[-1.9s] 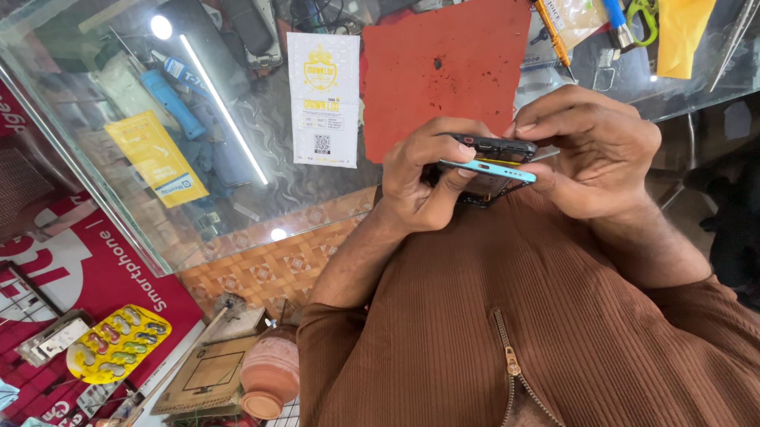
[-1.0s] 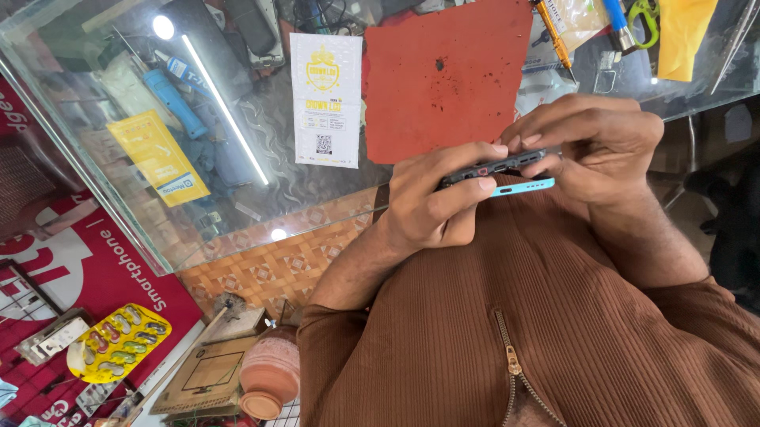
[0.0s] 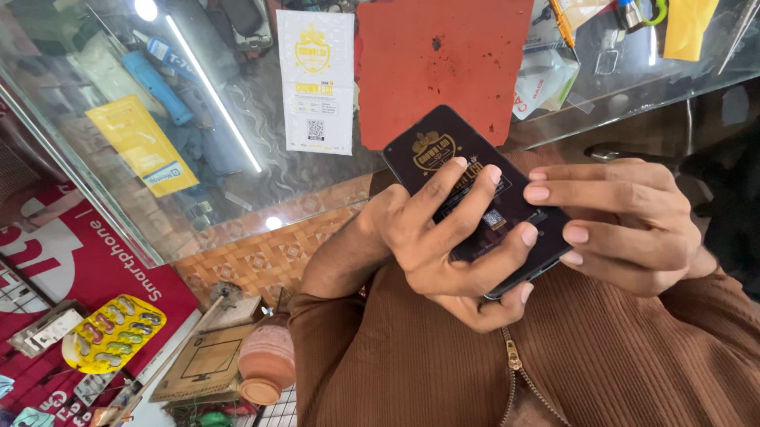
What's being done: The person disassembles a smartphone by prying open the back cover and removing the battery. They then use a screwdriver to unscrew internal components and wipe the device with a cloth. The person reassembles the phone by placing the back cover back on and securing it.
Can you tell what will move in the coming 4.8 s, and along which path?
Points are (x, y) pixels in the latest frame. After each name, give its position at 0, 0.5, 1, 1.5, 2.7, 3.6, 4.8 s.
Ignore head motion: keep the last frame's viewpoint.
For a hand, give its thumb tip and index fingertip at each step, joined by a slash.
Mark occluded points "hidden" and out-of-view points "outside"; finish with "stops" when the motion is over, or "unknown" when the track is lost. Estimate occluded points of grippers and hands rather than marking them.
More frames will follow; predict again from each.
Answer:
smartphone body with black screen and exposed battery: (477, 199) (475, 204) (492, 157) (490, 156) (481, 155) (473, 176) (469, 167)
teal phone housing frame: (511, 282) (502, 216) (495, 155) (492, 156) (483, 155) (474, 176) (470, 167)
thin metal pry blade: hidden hidden (546, 150) (548, 151) (542, 149) (529, 150) (528, 153)
left hand: (502, 258)/(526, 279) (502, 264)/(520, 286) (500, 137)/(486, 103) (464, 112)/(485, 106) (440, 96)/(449, 130) (480, 106)/(485, 107) (449, 83)/(482, 69)
right hand: (553, 240)/(578, 229) (574, 244)/(597, 237) (553, 122)/(563, 98) (543, 112)/(545, 100) (536, 114)/(537, 124) (534, 129)/(520, 104) (534, 111)/(519, 87)

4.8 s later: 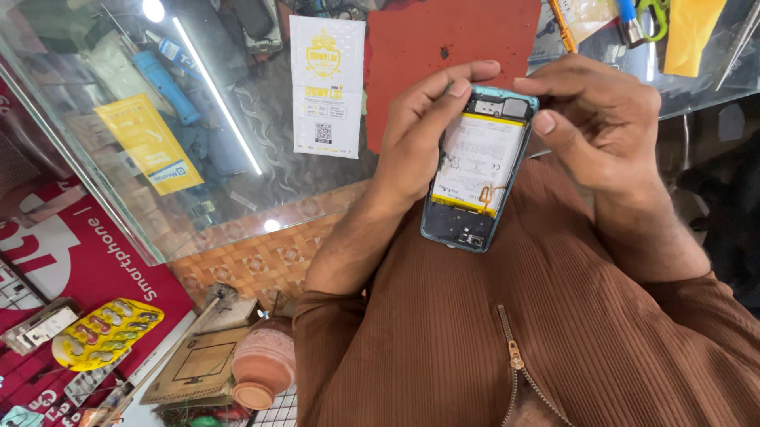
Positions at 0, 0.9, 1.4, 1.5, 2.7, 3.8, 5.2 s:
smartphone body with black screen and exposed battery: (479, 167) (478, 179) (464, 175) (461, 175) (449, 115) (452, 104) (445, 110)
teal phone housing frame: (480, 167) (480, 179) (469, 177) (466, 180) (450, 118) (453, 107) (444, 113)
left hand: (463, 86)/(494, 74) (469, 93)/(501, 78) (477, 85)/(511, 83) (478, 89)/(509, 90) (442, 135)/(434, 115) (424, 127)/(412, 126) (431, 128)/(427, 111)
right hand: (544, 114)/(529, 91) (546, 128)/(535, 101) (523, 126)/(517, 84) (518, 136)/(504, 102) (494, 106)/(499, 100) (495, 97)/(491, 87) (479, 114)/(460, 107)

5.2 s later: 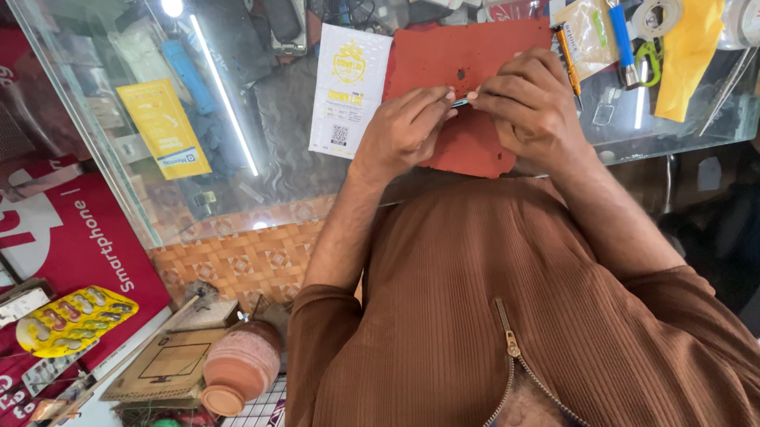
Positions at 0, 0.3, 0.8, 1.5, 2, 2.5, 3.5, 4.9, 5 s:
smartphone body with black screen and exposed battery: (463, 101) (477, 89) (480, 88) (486, 88) (486, 93) (488, 93) (405, 96) (436, 100) (434, 100)
teal phone housing frame: (462, 103) (476, 92) (483, 89) (488, 90) (489, 94) (488, 95) (400, 99) (442, 96) (441, 96)
left hand: (448, 116)/(447, 99) (465, 103)/(462, 72) (475, 100)/(489, 80) (487, 98)/(501, 81) (502, 104)/(510, 83) (511, 101)/(522, 88) (441, 129)/(374, 24) (478, 147)/(394, 61) (476, 148)/(408, 63)
right hand: (492, 108)/(477, 98) (514, 87)/(516, 73) (522, 86)/(519, 77) (525, 91)/(528, 71) (539, 88)/(542, 78) (544, 94)/(542, 81) (453, 160)/(439, 124) (465, 126)/(455, 67) (466, 127)/(455, 68)

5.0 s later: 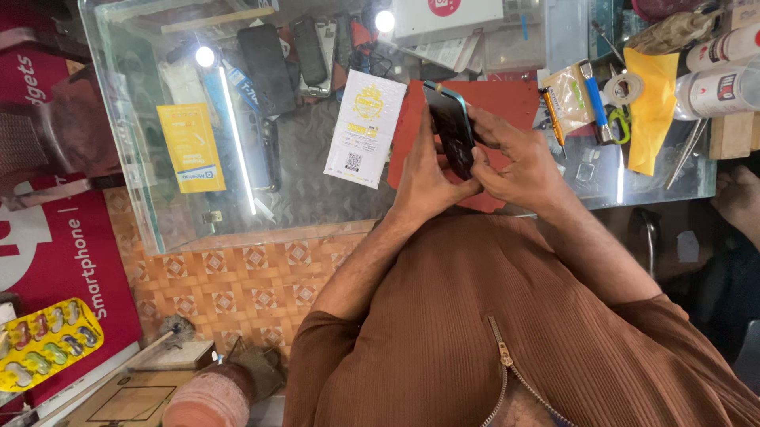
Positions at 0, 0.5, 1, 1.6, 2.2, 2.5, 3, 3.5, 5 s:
smartphone body with black screen and exposed battery: (450, 129) (452, 127) (457, 125) (461, 123) (466, 126) (466, 127) (467, 123) (474, 135) (457, 110)
teal phone housing frame: (456, 127) (457, 123) (459, 121) (463, 120) (468, 122) (468, 124) (471, 120) (476, 127) (458, 107)
left hand: (483, 174)/(430, 99) (478, 173)/(427, 98) (481, 167)/(431, 97) (480, 158)/(431, 91) (480, 160)/(435, 92) (479, 158)/(435, 93) (471, 152)/(442, 92) (457, 146)/(473, 102) (452, 129)/(417, 79)
right hand: (476, 153)/(471, 103) (481, 145)/(478, 85) (484, 129)/(481, 92) (498, 120)/(490, 100) (505, 128)/(492, 97) (505, 129)/(490, 103) (504, 137)/(494, 99) (511, 136)/(502, 112) (474, 144)/(479, 117)

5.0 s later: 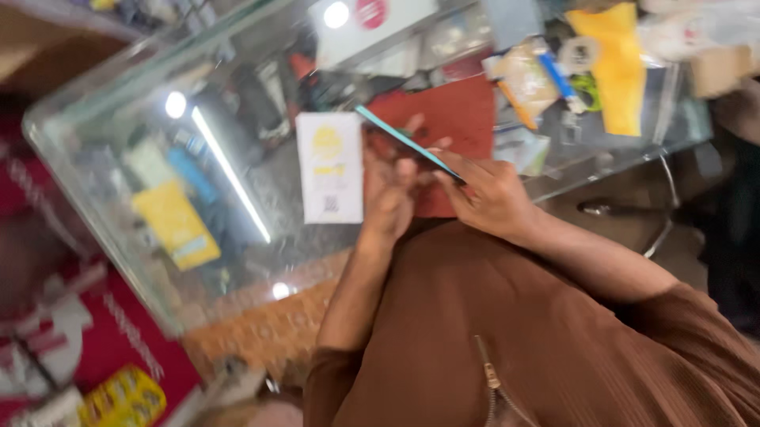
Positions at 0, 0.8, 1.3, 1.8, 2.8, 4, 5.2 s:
smartphone body with black screen and exposed battery: (410, 145) (394, 151) (394, 146) (403, 148) (407, 151) (388, 161) (374, 171)
teal phone housing frame: (410, 142) (371, 158) (379, 152) (389, 154) (392, 157) (395, 141) (434, 99)
left hand: (409, 168)/(363, 120) (391, 148)/(339, 112) (414, 142)/(345, 107) (422, 141)/(354, 106) (431, 143)/(366, 105) (379, 148)/(344, 103) (347, 139)/(376, 114)
right hand: (437, 175)/(433, 149) (456, 189)/(426, 156) (451, 173)/(432, 150) (447, 167)/(437, 155) (440, 155)/(445, 147) (448, 165)/(447, 155) (481, 102)/(481, 102)

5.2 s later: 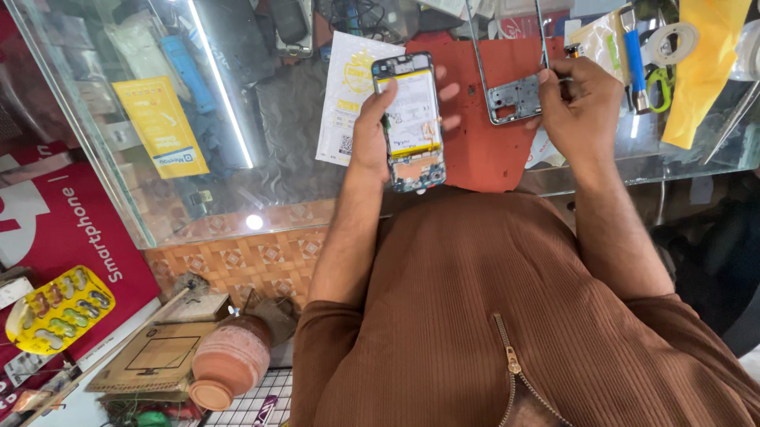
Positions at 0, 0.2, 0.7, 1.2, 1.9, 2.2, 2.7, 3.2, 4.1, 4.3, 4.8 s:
smartphone body with black screen and exposed battery: (410, 122) (413, 128) (437, 117) (439, 116) (452, 114) stops
teal phone housing frame: (513, 53) (523, 42) outside outside outside outside outside outside outside outside hidden
orange precision screwdriver: (572, 52) (572, 52) (572, 52) (572, 52) (572, 52) (572, 52) (589, 74) (540, 98) stops
left hand: (393, 77)/(429, 57) (421, 90)/(433, 81) (458, 105)/(445, 56) (479, 137)/(469, 55) (491, 139)/(485, 65) (489, 157)/(471, 70) (477, 150)/(482, 101) (476, 145)/(483, 108) stops
right hand: (543, 73)/(542, 73) (549, 65)/(547, 60) (520, 16)/outside (492, 26)/outside outside (582, 89)/(596, 77) (568, 81)/(589, 67) (523, 111)/(563, 95) (517, 113)/(546, 103) (516, 107)/(546, 98) (512, 104)/(547, 91)

